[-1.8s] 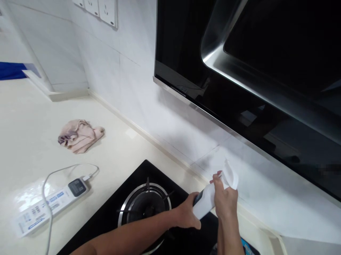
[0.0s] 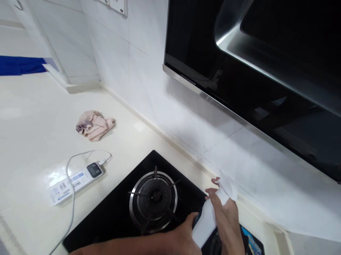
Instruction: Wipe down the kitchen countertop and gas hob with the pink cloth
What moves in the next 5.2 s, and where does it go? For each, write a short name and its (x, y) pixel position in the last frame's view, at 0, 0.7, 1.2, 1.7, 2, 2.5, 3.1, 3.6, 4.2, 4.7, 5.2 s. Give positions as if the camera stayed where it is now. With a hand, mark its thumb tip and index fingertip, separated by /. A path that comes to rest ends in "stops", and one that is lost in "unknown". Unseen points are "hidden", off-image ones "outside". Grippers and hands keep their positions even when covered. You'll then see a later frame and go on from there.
white spray bottle: (209, 217) (209, 221) (228, 240) outside outside outside outside outside outside outside outside
left hand: outside/(200, 215) outside/(199, 220) outside/(211, 233) outside/(228, 250) outside/(236, 254) outside outside outside outside/(244, 245) outside/(226, 243) outside
right hand: (209, 186)/(213, 182) (214, 196)/(214, 196) (237, 217)/(235, 218) (276, 250)/(273, 246) outside outside outside outside outside (287, 244)/(282, 242) (252, 241)/(249, 240)

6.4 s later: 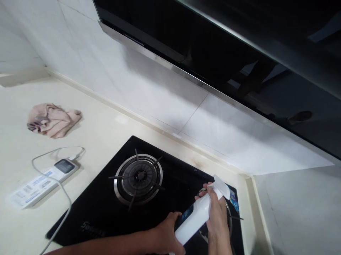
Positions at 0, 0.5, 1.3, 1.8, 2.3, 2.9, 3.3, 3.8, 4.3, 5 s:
white spray bottle: (198, 214) (202, 205) (207, 208) (198, 212) (172, 205) (150, 179) (151, 179) (155, 184) (146, 169) (131, 183)
left hand: outside/(181, 214) (183, 243)/(185, 204) (186, 244)/(189, 207) outside/(183, 210) (150, 254)/(159, 203) (134, 220)/(145, 180) (134, 215)/(143, 178) (132, 221)/(145, 183) (127, 203)/(142, 169) (97, 223)/(125, 183)
right hand: (208, 184)/(208, 184) (212, 179)/(211, 186) (220, 183)/(218, 185) (206, 185)/(211, 179) (172, 182)/(187, 170) (145, 153)/(163, 147) (153, 154)/(161, 155) (161, 161)/(166, 165) (150, 140)/(162, 141) (126, 168)/(154, 156)

